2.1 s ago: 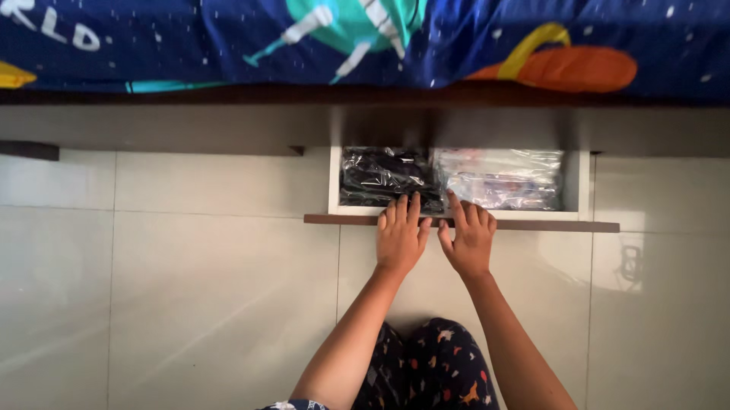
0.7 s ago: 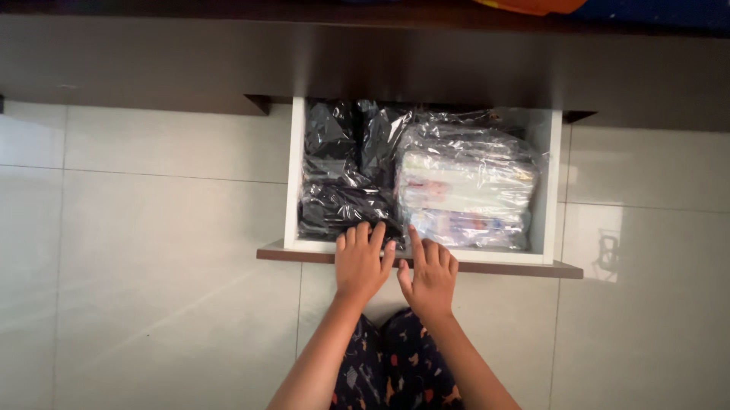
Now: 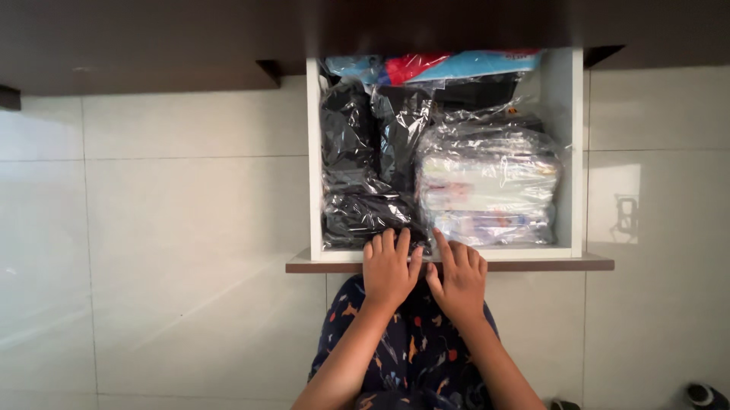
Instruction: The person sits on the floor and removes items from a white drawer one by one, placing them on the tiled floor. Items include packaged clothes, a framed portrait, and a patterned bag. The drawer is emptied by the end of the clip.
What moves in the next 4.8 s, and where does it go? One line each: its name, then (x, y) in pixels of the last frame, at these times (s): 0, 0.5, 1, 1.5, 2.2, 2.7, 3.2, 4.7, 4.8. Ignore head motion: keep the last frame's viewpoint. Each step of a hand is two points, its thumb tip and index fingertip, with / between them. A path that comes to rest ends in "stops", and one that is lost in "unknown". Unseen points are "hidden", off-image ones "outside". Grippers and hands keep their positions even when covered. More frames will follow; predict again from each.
white drawer with brown front: (447, 159) (445, 159) (431, 156) stops
left hand: (420, 248)/(405, 229) (419, 251)/(404, 236) (428, 222)/(413, 221) (427, 226)/(416, 219) (428, 218)/(409, 216) (428, 222)/(410, 222) (429, 221)/(414, 216) (409, 216)/(396, 217) (409, 215)/(396, 216)
right hand: (430, 265)/(439, 230) (427, 263)/(436, 228) (443, 244)/(448, 216) (445, 232)/(450, 208) (437, 225)/(441, 202) (436, 228)/(441, 207) (435, 220)/(447, 200) (425, 196)/(432, 185) (427, 182)/(435, 170)

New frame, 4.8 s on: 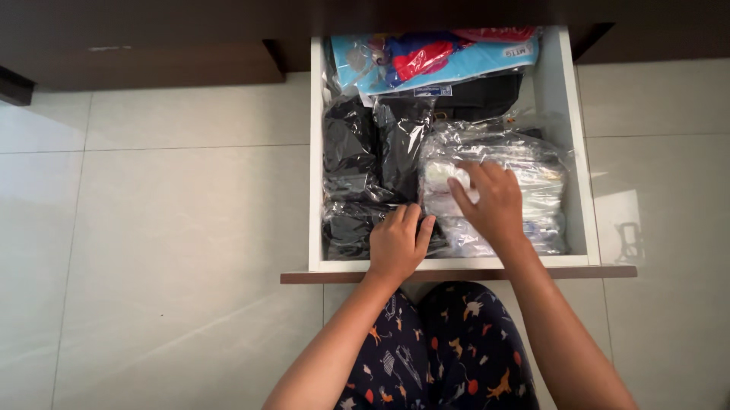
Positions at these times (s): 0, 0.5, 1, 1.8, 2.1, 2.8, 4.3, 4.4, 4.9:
slim black sock pack in plastic: (359, 224) (359, 224) (384, 227) (298, 218) (228, 265) (239, 237) (236, 251) stops
left hand: (433, 216)/(417, 220) (419, 206)/(415, 193) (383, 228)/(384, 204) (286, 215)/(280, 215) (210, 267)/(209, 267) (222, 248)/(223, 251) (356, 236)/(357, 207) (356, 237)/(355, 206) (352, 241)/(353, 219)
right hand: (451, 182)/(459, 169) (443, 203)/(447, 184) (414, 233)/(422, 210) (327, 194)/(334, 163) (240, 253)/(257, 199) (255, 233)/(252, 200) (373, 241)/(382, 206) (374, 243)/(384, 207) (379, 246)/(385, 221)

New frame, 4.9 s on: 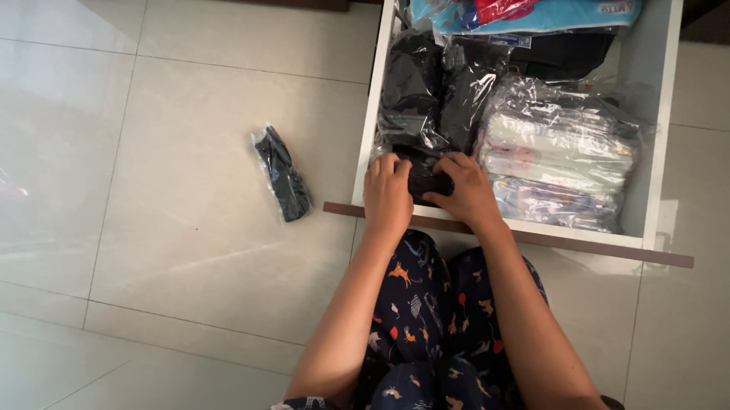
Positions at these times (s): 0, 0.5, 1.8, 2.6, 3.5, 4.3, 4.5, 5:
dark navy sock pack in plastic: (424, 178) (424, 170) (283, 134) (285, 153) (287, 161) stops
thick black sock pack in plastic: (411, 82) (411, 82) (411, 82) (411, 82) (414, 83) (415, 86) (416, 84) (383, 71)
left hand: (402, 188)/(408, 164) (422, 187)/(401, 141) (273, 142)/(244, 125) (286, 158)/(251, 140) (405, 109)/(398, 74) (407, 120)/(389, 89) (419, 104)/(387, 80) (380, 119)/(358, 84)
right hand: (428, 198)/(439, 172) (438, 183)/(447, 161) (318, 141)/(321, 130) (299, 174)/(312, 157) (409, 115)/(427, 78) (429, 112)/(442, 84) (438, 109)/(440, 86) (396, 120)/(408, 82)

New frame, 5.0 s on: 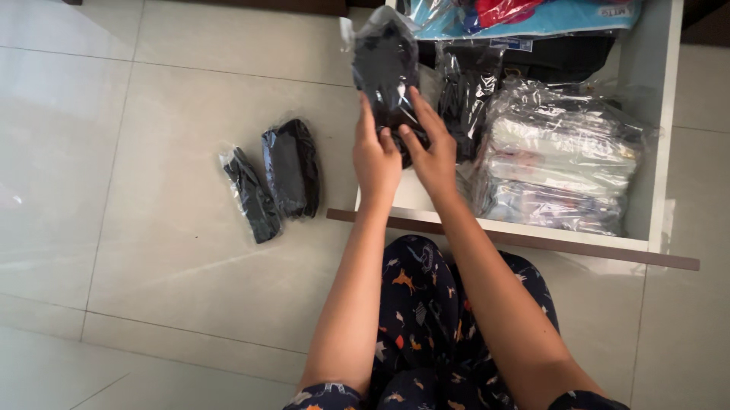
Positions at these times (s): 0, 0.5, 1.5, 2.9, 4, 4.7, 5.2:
thick black sock pack in plastic: (388, 80) (312, 96) (259, 138) (239, 201) stops
flat black sock pack in plastic: (468, 102) (468, 102) (468, 102) (468, 102) (455, 104) (363, 92) (292, 119)
left hand: (384, 129)/(362, 92) (316, 148)/(287, 110) (261, 173)/(235, 149) (318, 139)/(298, 113) (451, 109)/(429, 88) (350, 96)/(326, 71) (280, 120)/(254, 102)
right hand: (401, 129)/(414, 90) (330, 152)/(337, 105) (286, 174)/(281, 139) (395, 115)/(392, 88) (461, 102)/(489, 80) (369, 118)/(396, 65) (294, 138)/(306, 90)

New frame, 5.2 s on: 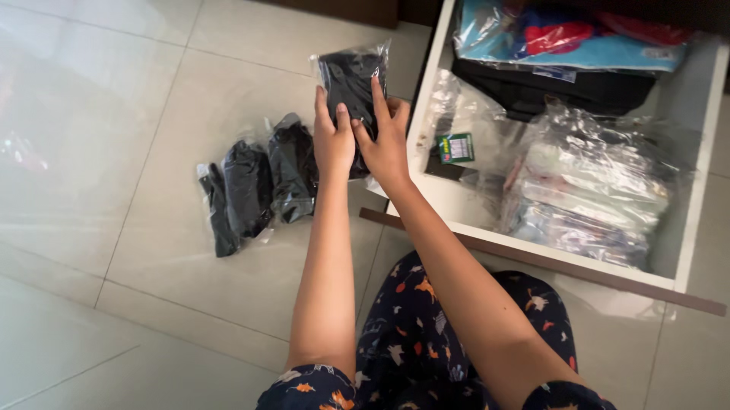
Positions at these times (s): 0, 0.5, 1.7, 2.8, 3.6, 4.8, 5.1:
flat black sock pack in plastic: (355, 105) (337, 149) (261, 223) stops
large clear pack of pastel printed clothes: (591, 190) (591, 190) (591, 190) (588, 178) (583, 169) (257, 162) (265, 152)
left hand: (341, 105)/(318, 86) (328, 142)/(309, 131) (470, 111)/(459, 85) (561, 155)/(521, 143) (556, 133)/(518, 127) (211, 190)/(201, 210) (244, 192)/(245, 213)
right hand: (355, 122)/(376, 77) (337, 155)/(349, 120) (521, 135)/(541, 98) (636, 199)/(687, 193) (633, 188)/(682, 175) (268, 131)/(270, 83) (285, 120)/(292, 76)

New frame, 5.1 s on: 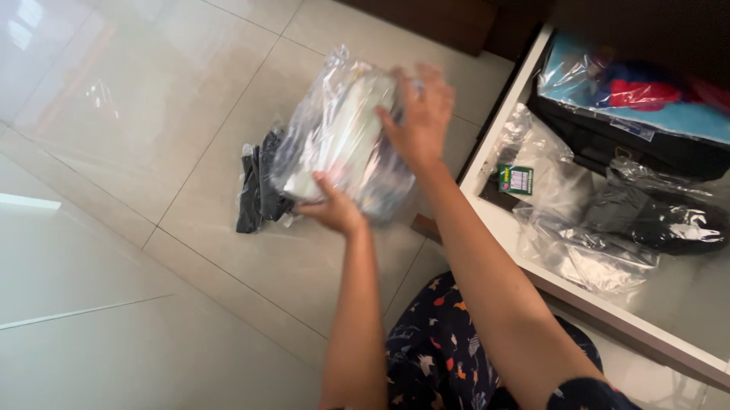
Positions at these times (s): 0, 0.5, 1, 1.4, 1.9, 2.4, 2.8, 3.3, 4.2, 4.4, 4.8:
large clear pack of pastel printed clothes: (348, 140) (406, 111) (357, 135) (358, 129) (363, 122) (368, 146) stops
black and grey sock pack in plastic: (656, 214) (656, 214) (656, 214) (656, 214) (656, 214) (656, 214) (680, 228) (671, 250) (666, 260) (679, 246) (517, 150)
left hand: (319, 173)/(310, 195) (392, 144)/(383, 148) (356, 168)/(340, 171) (356, 148)/(344, 152) (367, 145)/(355, 120) (491, 117)/(480, 93) (682, 188)/(683, 156) (705, 222)/(695, 188) (695, 232)/(689, 198) (699, 223)/(688, 184) (522, 144)/(493, 115)
right hand: (378, 114)/(398, 75) (419, 123)/(453, 81) (375, 169)/(378, 120) (379, 170)/(386, 120) (385, 175)/(388, 126) (570, 124)/(577, 102) (722, 226)/outside (704, 228)/outside (704, 236)/outside (708, 227)/outside (525, 152)/(592, 121)

